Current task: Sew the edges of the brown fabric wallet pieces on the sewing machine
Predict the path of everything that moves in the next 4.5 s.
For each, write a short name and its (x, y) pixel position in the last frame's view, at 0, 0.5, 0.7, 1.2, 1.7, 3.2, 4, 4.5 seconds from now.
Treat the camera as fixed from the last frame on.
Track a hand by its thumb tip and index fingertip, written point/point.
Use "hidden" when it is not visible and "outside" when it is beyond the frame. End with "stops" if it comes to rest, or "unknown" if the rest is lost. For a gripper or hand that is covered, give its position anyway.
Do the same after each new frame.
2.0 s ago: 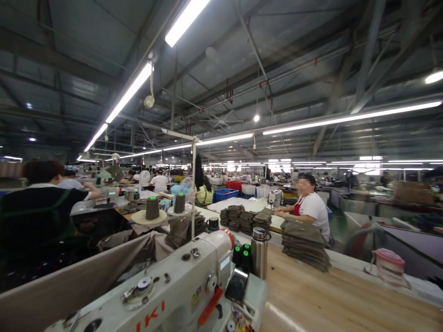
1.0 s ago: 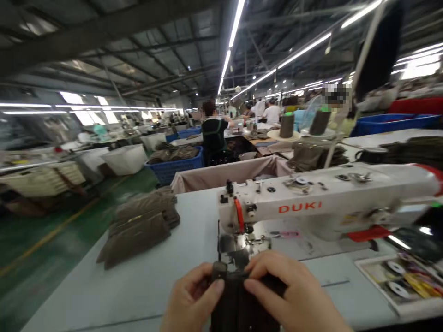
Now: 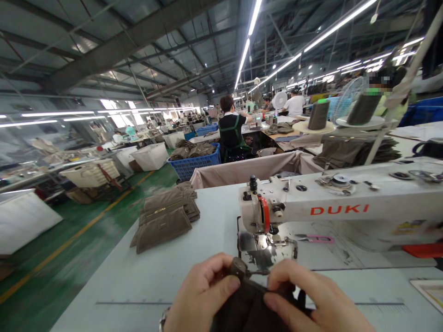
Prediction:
brown fabric wallet piece: (248, 306) (226, 264) (228, 250) (229, 256) (230, 256) (228, 250) (229, 243) (230, 243)
left hand: (244, 281)/(243, 283) (251, 235)/(249, 230) (255, 234)/(253, 228) (254, 252)/(266, 245) (256, 254)/(263, 246) (259, 267)/(269, 259) (262, 265)/(270, 268) (263, 266)/(269, 269)
right hand: (273, 297)/(269, 298) (253, 262)/(249, 262) (265, 256)/(258, 259) (267, 265)/(258, 265) (268, 263)/(261, 266) (272, 281)/(264, 282) (277, 281)/(271, 283) (280, 275)/(270, 274)

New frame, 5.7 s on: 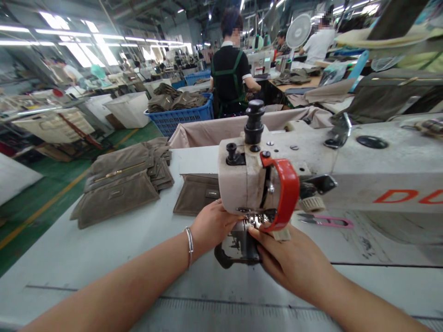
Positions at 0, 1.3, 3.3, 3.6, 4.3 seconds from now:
brown fabric wallet piece: (206, 196) (220, 285) (225, 255) (226, 241) (221, 213)
left hand: (241, 218)/(245, 219) (194, 274)/(199, 249) (248, 323)/(255, 321) (251, 299)/(257, 294) (245, 248)/(250, 245)
right hand: (263, 247)/(252, 234) (245, 288)/(244, 290) unknown

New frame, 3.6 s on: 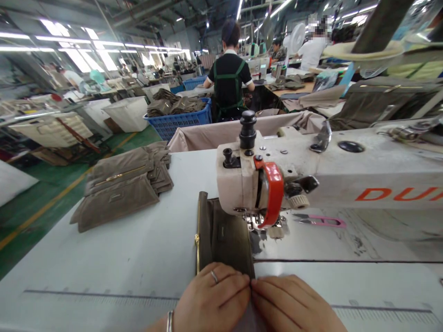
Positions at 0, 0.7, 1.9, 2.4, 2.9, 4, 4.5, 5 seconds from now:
brown fabric wallet piece: (225, 242) (220, 214) (215, 197) (205, 237) (209, 255) (208, 227) (209, 219) (208, 224)
left hand: (249, 297)/(255, 293) (244, 249)/(249, 246) (237, 216)/(240, 216) (243, 296)/(243, 243) (238, 288)/(251, 266) (243, 252)/(250, 238) (237, 238)/(242, 233) (246, 243)/(249, 240)
right hand: (271, 308)/(251, 294) (258, 259)/(245, 250) (259, 241)/(248, 236) (261, 245)/(249, 239) (261, 268)/(253, 266) (266, 250)/(248, 234) (268, 231)/(273, 238) (261, 245)/(251, 235)

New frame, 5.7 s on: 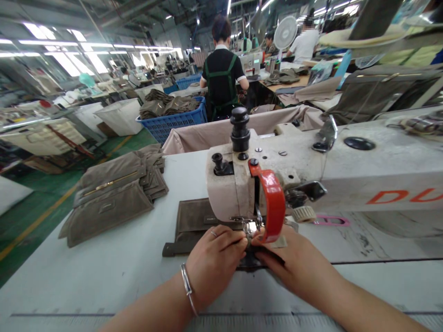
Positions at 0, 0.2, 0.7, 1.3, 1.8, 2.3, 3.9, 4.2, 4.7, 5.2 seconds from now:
brown fabric wallet piece: (206, 229) (207, 229) (205, 226) (206, 215) (206, 215) (205, 215) hidden hidden hidden hidden
brown fabric wallet piece: (108, 209) (108, 209) (108, 209) (108, 209) (108, 209) (108, 209) (104, 203) (103, 277) (144, 312) (164, 317)
left hand: (248, 250)/(252, 244) (248, 247)/(251, 247) (247, 246)/(250, 247) (241, 227)/(248, 232) (242, 227)/(246, 231) (244, 230)/(246, 233) (93, 220)/(106, 204) (110, 297)/(123, 279) (186, 300)/(191, 277) outside/(212, 307)
right hand: (263, 249)/(251, 241) (261, 249)/(250, 244) (260, 250)/(249, 250) (260, 236)/(254, 239) (258, 234)/(249, 231) (259, 235)/(251, 234) (246, 264)/(239, 261) (238, 281)/(227, 267) (215, 307)/(214, 306) (207, 235)/(208, 240)

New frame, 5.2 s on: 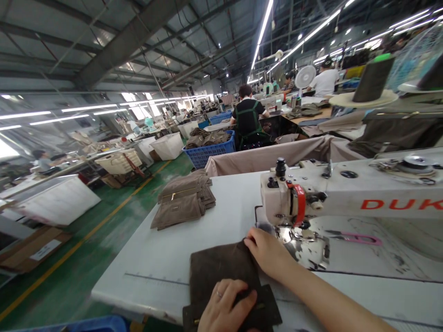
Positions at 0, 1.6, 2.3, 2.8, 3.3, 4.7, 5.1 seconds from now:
brown fabric wallet piece: (227, 284) (265, 326) (262, 316) (230, 297) (250, 248) (251, 241) (252, 238)
left hand: outside/(257, 294) (249, 291)/(243, 280) (250, 287)/(243, 278) (250, 255)/(248, 256) unknown

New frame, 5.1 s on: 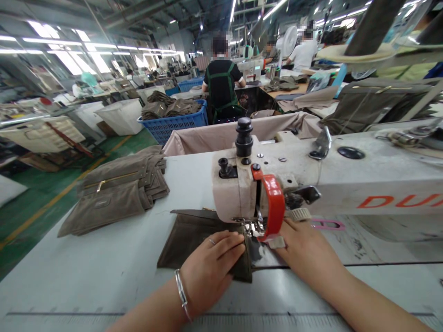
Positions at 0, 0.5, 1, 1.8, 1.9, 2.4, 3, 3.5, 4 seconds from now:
left hand: (226, 268)/(249, 250) (245, 264)/(255, 253) (244, 261)/(253, 255) (241, 264)/(253, 263) (239, 262)/(250, 263) (228, 256)/(245, 245) (234, 245)/(243, 244) (236, 247)/(244, 247) (237, 255)/(237, 259)
right hand: (273, 239)/(267, 235) (257, 290)/(253, 291) (262, 281)/(249, 280) (264, 276)/(256, 276) (269, 271)/(261, 275) (328, 242)/(316, 231) (260, 247)/(251, 246) (261, 247)/(252, 249) (287, 239)/(282, 233)

